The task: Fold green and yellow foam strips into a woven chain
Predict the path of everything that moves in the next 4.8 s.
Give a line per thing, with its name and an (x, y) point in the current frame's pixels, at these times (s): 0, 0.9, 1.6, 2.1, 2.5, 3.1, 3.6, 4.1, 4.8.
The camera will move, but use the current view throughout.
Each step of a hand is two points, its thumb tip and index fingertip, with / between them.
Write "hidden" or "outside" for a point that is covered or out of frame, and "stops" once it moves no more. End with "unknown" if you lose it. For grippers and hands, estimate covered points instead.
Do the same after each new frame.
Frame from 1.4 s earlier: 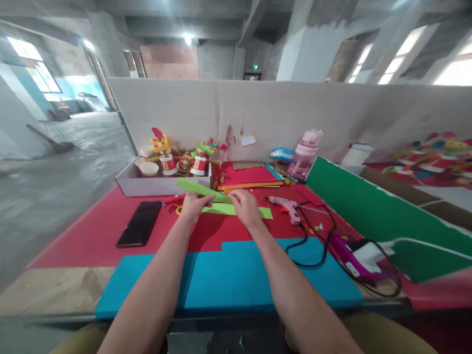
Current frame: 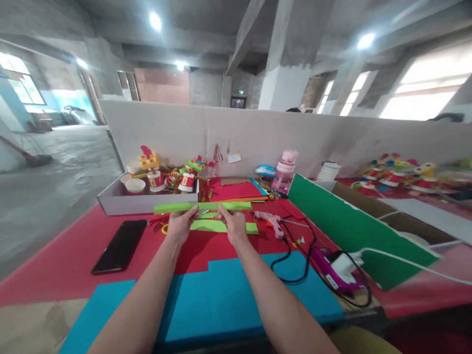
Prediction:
long lime-green foam strip: (204, 206) (188, 205) (186, 205) (187, 205) (187, 205) (173, 201) (172, 201) (179, 197) (179, 196)
left hand: (199, 206)/(194, 207) (190, 204)/(187, 204) (191, 204)/(187, 205) (191, 204)/(187, 205) (192, 204)/(188, 206) (178, 199)/(173, 204) (177, 198)/(172, 203) (194, 205)/(193, 208) (200, 209)/(196, 214)
right hand: (220, 206)/(219, 212) (223, 208)/(224, 208) (226, 205)/(233, 209) (227, 205)/(235, 210) (227, 204)/(237, 209) (208, 224)/(213, 223) (208, 224)/(213, 223) (209, 222)/(213, 222) (204, 228)/(209, 222)

